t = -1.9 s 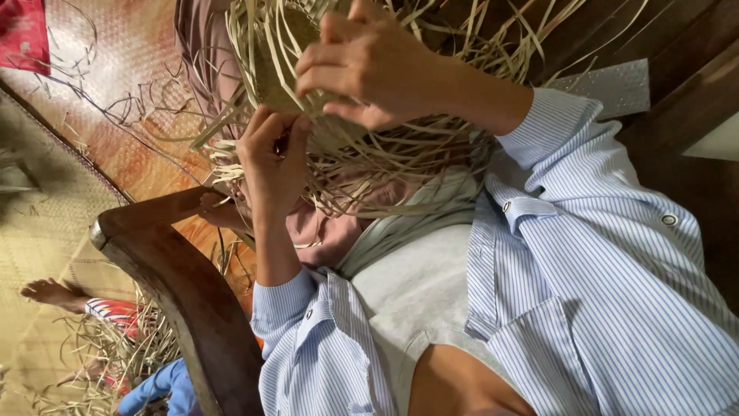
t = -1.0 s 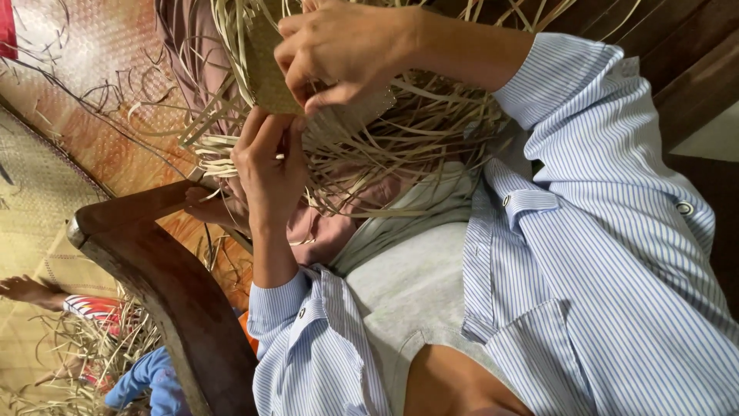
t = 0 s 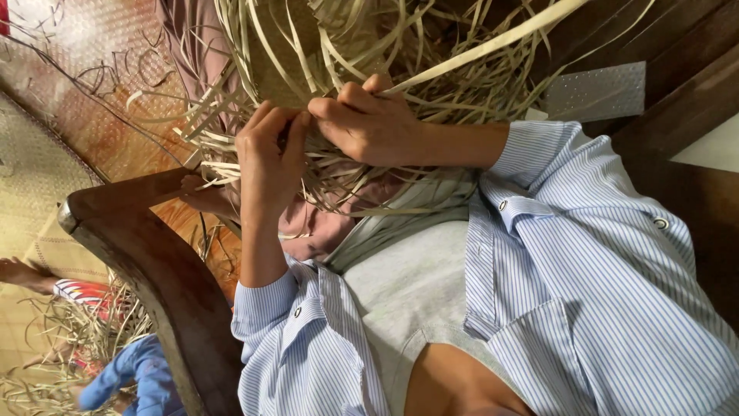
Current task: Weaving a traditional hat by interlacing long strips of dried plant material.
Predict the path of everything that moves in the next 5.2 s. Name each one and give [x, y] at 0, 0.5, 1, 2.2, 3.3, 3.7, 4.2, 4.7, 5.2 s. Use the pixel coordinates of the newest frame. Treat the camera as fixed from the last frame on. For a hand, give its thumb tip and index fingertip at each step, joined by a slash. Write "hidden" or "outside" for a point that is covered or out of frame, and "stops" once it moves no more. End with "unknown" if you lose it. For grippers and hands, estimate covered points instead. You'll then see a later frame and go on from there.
left hand: [307, 114]/[309, 121] [299, 110]/[300, 121] [322, 107]/[322, 122] [339, 102]/[340, 107] [349, 112]/[350, 111] [348, 106]/[353, 99] [345, 98]/[348, 98] [328, 114]/[337, 109] [332, 110]/[328, 126]
right hand: [327, 108]/[335, 123] [429, 227]/[403, 219] [331, 120]/[330, 109] [348, 106]/[361, 112] [340, 100]/[342, 35] [351, 92]/[337, 10] [360, 87]/[382, 28] [363, 112]/[369, 92] [376, 113]/[370, 115]

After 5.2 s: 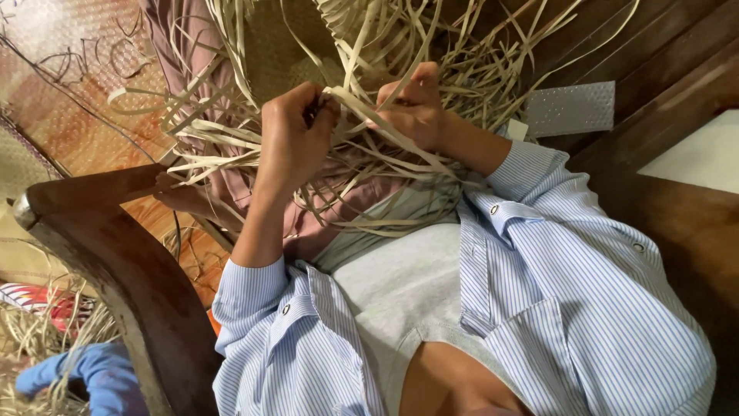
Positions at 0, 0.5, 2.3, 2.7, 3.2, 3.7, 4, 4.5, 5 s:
partly woven straw hat with loose strips: [318, 58] [319, 60] [337, 48] [316, 69] [309, 76] [288, 89] [282, 96] [281, 94] [295, 80]
left hand: [329, 109]/[325, 125] [335, 111]/[336, 104] [325, 121]/[352, 100] [329, 104]/[335, 114] [325, 120]/[333, 119] [324, 124]/[335, 118] [325, 125]/[339, 110] [338, 108]/[340, 98] [335, 93]/[333, 114]
right hand: [372, 114]/[367, 116] [359, 96]/[366, 67] [338, 74]/[328, 67] [330, 78]/[322, 60] [354, 88]/[337, 92] [371, 105]/[363, 106] [377, 104]/[376, 85] [368, 97]/[385, 55] [388, 112]/[378, 63]

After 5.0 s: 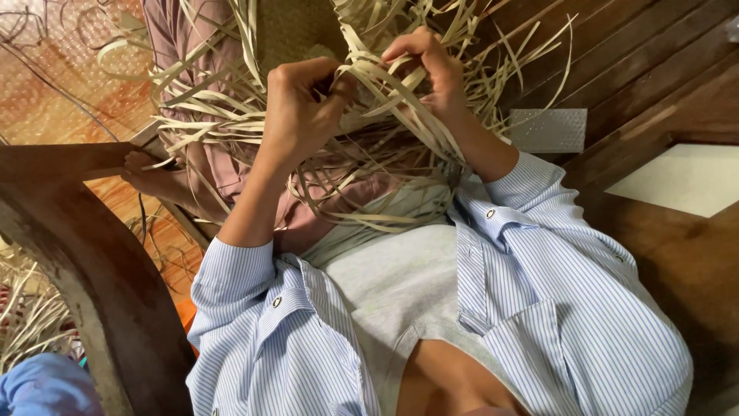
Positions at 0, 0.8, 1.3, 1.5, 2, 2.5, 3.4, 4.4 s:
partly woven straw hat with loose strips: [326, 52] [321, 48] [318, 56] [316, 50] [317, 37] [356, 31] [347, 30] [346, 34]
left hand: [348, 78]/[345, 99] [332, 84]/[361, 49] [260, 3]/[267, 7] outside/[154, 0] outside [367, 41]/[375, 35] [395, 48]/[357, 48] [339, 61]/[327, 76]
right hand: [399, 104]/[393, 55] [374, 143]/[400, 93] [429, 66]/[454, 37] [455, 53]/[468, 37] [534, 63]/[552, 44] [384, 46]/[396, 27] [390, 37]/[399, 35] [385, 51]/[399, 41]

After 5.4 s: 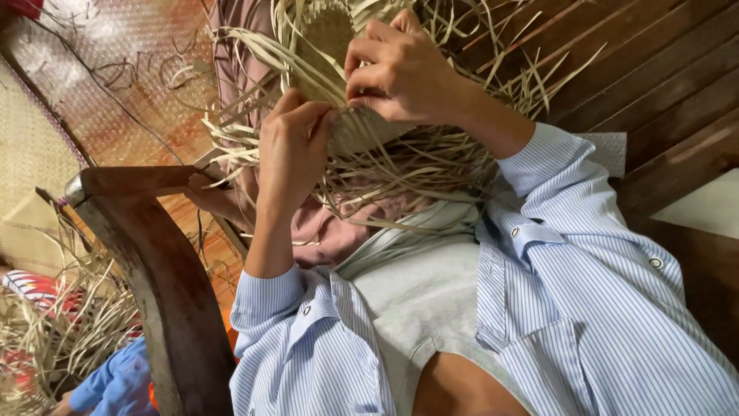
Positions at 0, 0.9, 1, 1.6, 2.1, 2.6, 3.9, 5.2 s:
partly woven straw hat with loose strips: [341, 81] [350, 87] [351, 87] [352, 88] [351, 85] [352, 86] [364, 80] [361, 82]
left hand: [333, 113]/[334, 112] [335, 133]/[339, 135] [342, 138]/[338, 145] [346, 128]/[345, 133] [342, 128]/[347, 128] [352, 133]/[358, 129] [370, 125]/[377, 121] [350, 128]/[364, 102]
right hand: [351, 101]/[354, 90] [346, 141]/[346, 137] [359, 149]/[364, 149] [373, 159]/[388, 164] [388, 168]/[382, 158] [367, 140]/[361, 130] [380, 101]/[387, 68] [368, 115]/[369, 108]

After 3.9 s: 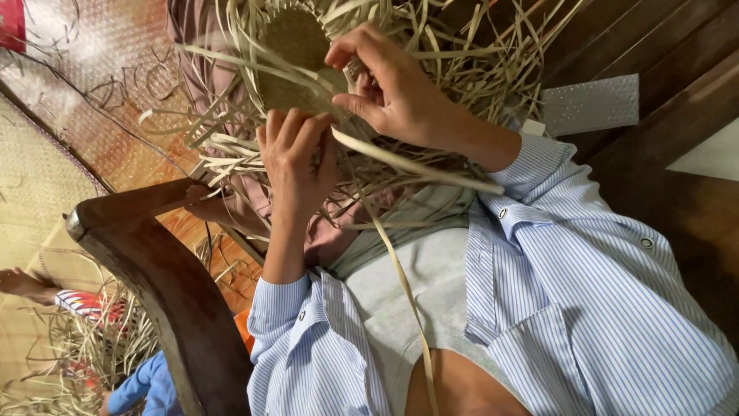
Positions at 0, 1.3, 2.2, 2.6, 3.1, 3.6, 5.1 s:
partly woven straw hat with loose strips: [318, 79] [313, 82] [306, 90] [299, 93] [295, 101] [307, 82] [307, 88]
left hand: [330, 127]/[337, 122] [311, 133]/[317, 106] [307, 133]/[305, 134] [295, 131]/[291, 133] [276, 143]/[282, 138] [326, 138]/[314, 138] [314, 133]/[321, 132]
right hand: [333, 102]/[331, 67] [325, 117]/[323, 112] [336, 130]/[327, 101] [316, 124]/[312, 105] [302, 128]/[307, 121] [317, 147]/[320, 121] [328, 131]/[322, 131]

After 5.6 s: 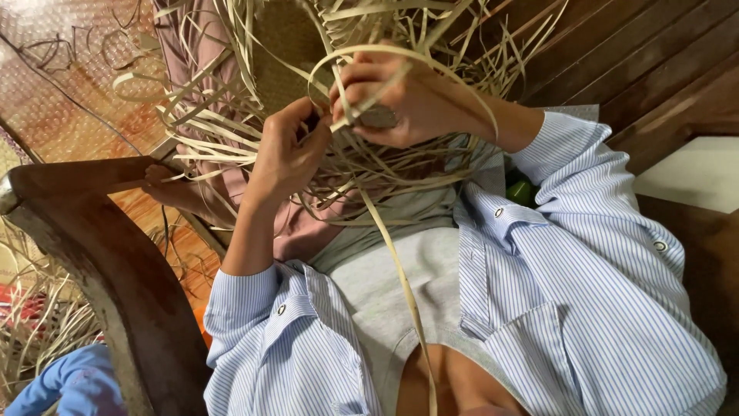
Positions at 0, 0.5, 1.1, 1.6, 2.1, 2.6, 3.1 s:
partly woven straw hat with loose strips: [314, 72] [313, 75] [318, 74] [325, 69] [322, 69] [323, 68] [330, 60]
left hand: [332, 119]/[324, 137] [337, 129]/[337, 138] [336, 125]/[344, 121] [333, 130]/[336, 129] [334, 126]/[352, 126] [351, 131]/[366, 113] [333, 123]/[356, 110]
right hand: [343, 129]/[334, 123] [338, 133]/[347, 135] [336, 117]/[343, 105] [365, 131]/[369, 131] [350, 127]/[352, 117] [344, 106]/[343, 90] [352, 87]/[359, 38]

